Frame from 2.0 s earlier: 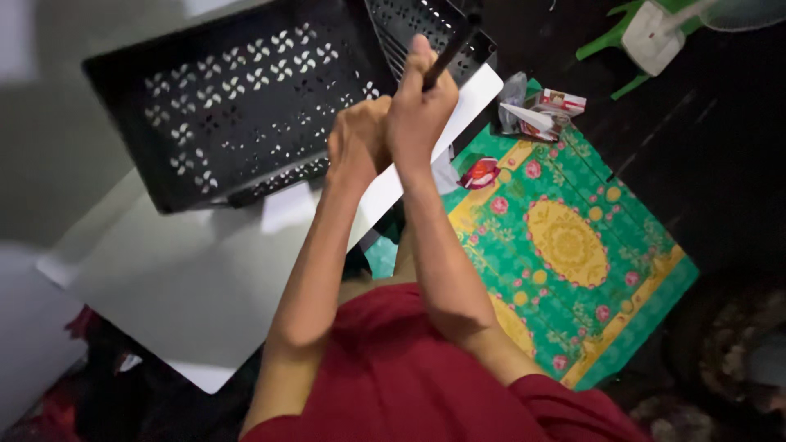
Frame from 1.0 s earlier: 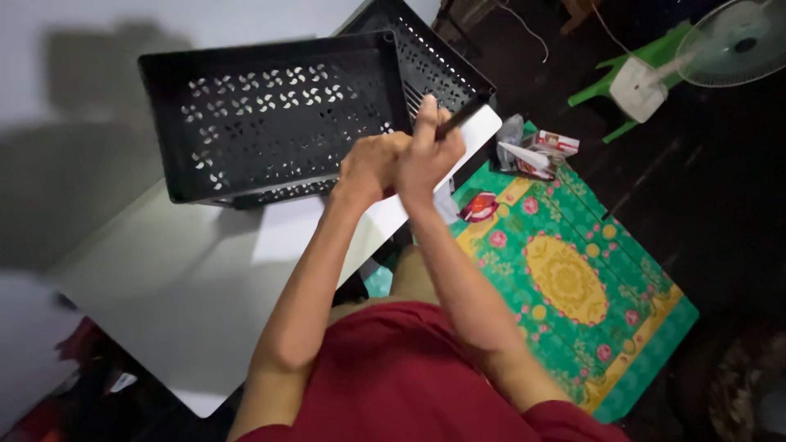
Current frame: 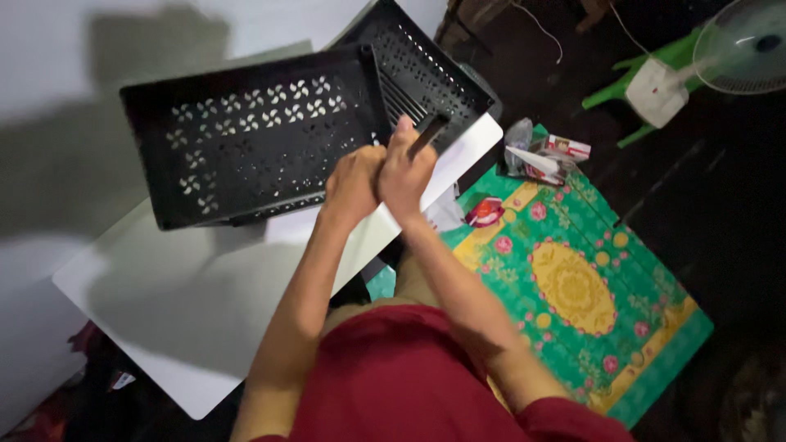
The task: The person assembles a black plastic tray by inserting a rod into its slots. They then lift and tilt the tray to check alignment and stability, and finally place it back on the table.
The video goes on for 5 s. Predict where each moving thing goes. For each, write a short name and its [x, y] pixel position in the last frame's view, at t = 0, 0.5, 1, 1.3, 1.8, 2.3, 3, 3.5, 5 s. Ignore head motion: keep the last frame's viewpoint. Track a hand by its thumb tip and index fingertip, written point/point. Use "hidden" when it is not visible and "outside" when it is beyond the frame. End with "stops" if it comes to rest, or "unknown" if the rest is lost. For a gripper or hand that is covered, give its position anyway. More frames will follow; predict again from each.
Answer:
black perforated plastic tray rack: [258, 138] [265, 137] [263, 145] [269, 138] [266, 132] [262, 129] [271, 157] [264, 170] [261, 179]
black rod: [416, 145] [411, 137] [429, 112] [416, 110] [419, 130] [414, 125] [420, 128] [416, 148] [418, 155]
left hand: [386, 164]/[384, 166] [387, 163]/[386, 159] [394, 152]/[389, 153] [405, 161]/[400, 148] [394, 164]/[391, 158] [394, 163]/[389, 161] [408, 174]/[408, 168] [404, 178]/[397, 170] [394, 179]/[394, 172]
right hand: [404, 118]/[394, 152] [397, 108]/[394, 139] [415, 73]/[412, 121] [394, 140]/[415, 149] [396, 159]/[415, 165] [379, 153]/[399, 164] [398, 162]/[421, 167] [388, 169]/[411, 181] [409, 129]/[405, 158]

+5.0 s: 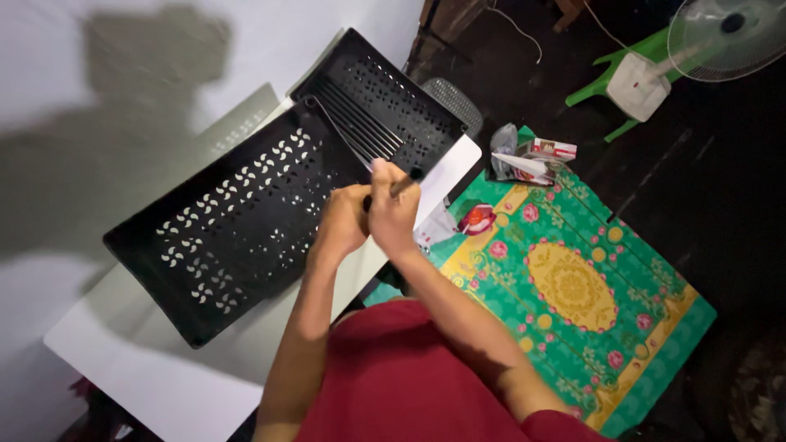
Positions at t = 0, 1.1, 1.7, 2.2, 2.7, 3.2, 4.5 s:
black perforated plastic tray rack: [242, 221] [261, 200] [265, 198] [273, 198] [279, 199] [279, 195] [274, 201]
black rod: [393, 189] [418, 192] [425, 195] [423, 188] [415, 190] [426, 185] [424, 174]
left hand: [373, 208]/[373, 201] [397, 207]/[389, 208] [404, 216]/[395, 206] [407, 206]/[401, 194] [408, 206]/[402, 192] [407, 205]/[408, 193] [410, 198]/[402, 189]
right hand: [382, 165]/[380, 192] [402, 169]/[404, 185] [405, 195]/[399, 207] [420, 199]/[411, 185] [417, 202]/[408, 185] [400, 195]/[421, 174] [430, 193]/[429, 177]

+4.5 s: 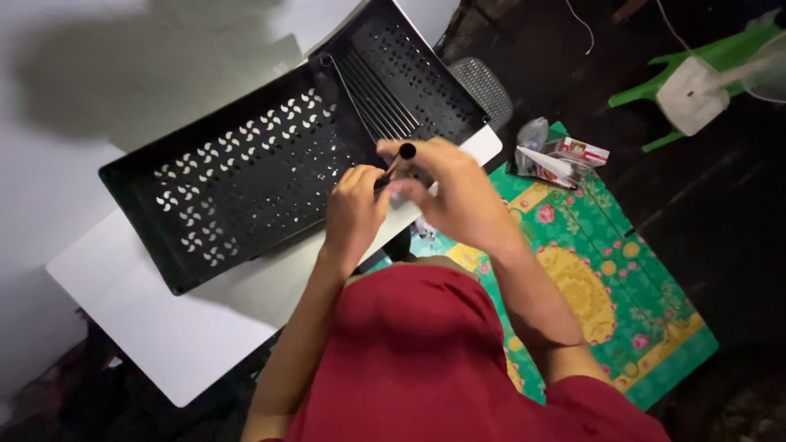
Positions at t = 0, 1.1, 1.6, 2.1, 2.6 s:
black perforated plastic tray rack: [239, 176] [230, 183] [224, 182] [224, 180] [230, 174]
black rod: [394, 167] [376, 161] [370, 156] [376, 156] [379, 154]
left hand: [387, 187]/[379, 177] [383, 181]/[368, 169] [378, 180]/[368, 176] [377, 176]/[372, 170] [379, 170]/[373, 164]
right hand: [399, 189]/[399, 171] [364, 169]/[370, 142] [367, 161]/[383, 152] [373, 164]/[377, 135] [382, 153]/[373, 125]

